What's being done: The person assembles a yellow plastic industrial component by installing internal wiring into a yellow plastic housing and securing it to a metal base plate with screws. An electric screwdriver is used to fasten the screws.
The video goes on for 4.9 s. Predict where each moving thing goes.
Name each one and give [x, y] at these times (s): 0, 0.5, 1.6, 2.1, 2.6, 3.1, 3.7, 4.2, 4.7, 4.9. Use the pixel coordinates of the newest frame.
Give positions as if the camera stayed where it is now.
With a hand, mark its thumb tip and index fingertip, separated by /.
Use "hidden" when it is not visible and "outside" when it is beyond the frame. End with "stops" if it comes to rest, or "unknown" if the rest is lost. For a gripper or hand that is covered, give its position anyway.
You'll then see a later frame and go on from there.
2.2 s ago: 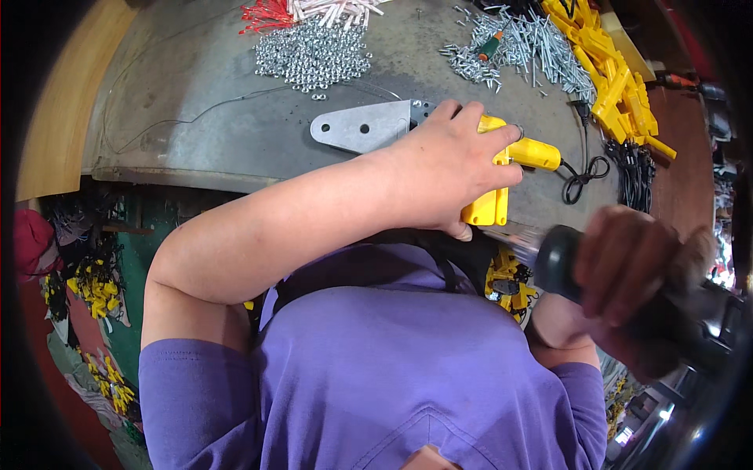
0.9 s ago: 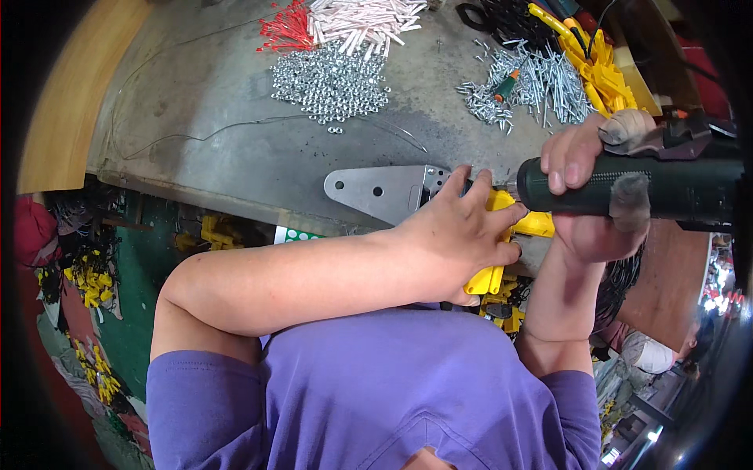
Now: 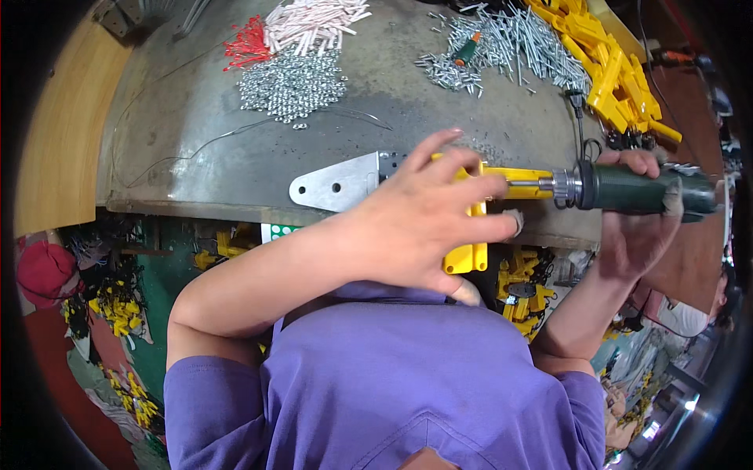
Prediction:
dark green electric screwdriver: [629, 190] [589, 210] [592, 187] [586, 176] [588, 176] [587, 181] [588, 180] [615, 192] [583, 203] [582, 207]
left hand: [465, 281]/[501, 221] [417, 221]/[425, 149] [424, 229]/[424, 150] [368, 165]/[370, 117] [357, 156]/[363, 125] [403, 176]/[424, 128] [405, 179]/[406, 160] [292, 140]/[301, 117] [394, 212]/[401, 178] [389, 205]/[409, 170]
right hand: [676, 198]/[662, 166] [639, 220]/[620, 191] [644, 198]/[622, 165] [629, 170]/[609, 151] [630, 171]/[611, 152] [634, 177]/[612, 154] [635, 179]/[614, 154] [655, 194]/[639, 169] [633, 203]/[613, 182] [634, 208]/[615, 186]

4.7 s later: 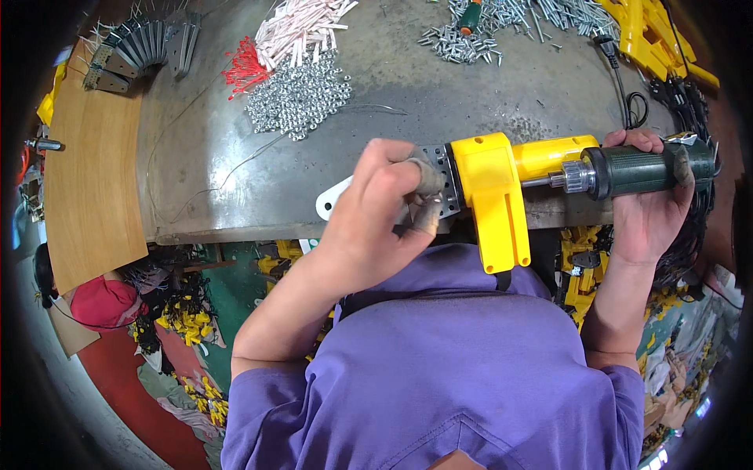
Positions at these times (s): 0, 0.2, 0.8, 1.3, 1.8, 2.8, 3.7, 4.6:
yellow housing assembly with metal plate and cord: [487, 179] [485, 179] [483, 178] [484, 175] [470, 182] [295, 107] [273, 111] [273, 111]
dark green electric screwdriver: [635, 169] [634, 174] [633, 173] [634, 175] [657, 116] hidden [527, 216] [527, 216]
left hand: [427, 209]/[423, 177] [423, 201]/[431, 165] [425, 206]/[434, 163] [443, 204]/[435, 192] [426, 220]/[413, 165] [278, 183]/[249, 175] [347, 273]/[312, 247] [289, 256]/[239, 237]
right hand: [688, 172]/[664, 146] [690, 179]/[667, 151] [688, 184]/[664, 153] [690, 183]/[667, 153] [662, 140]/[677, 132] outside [342, 207]/[319, 188] [342, 200]/[301, 160]

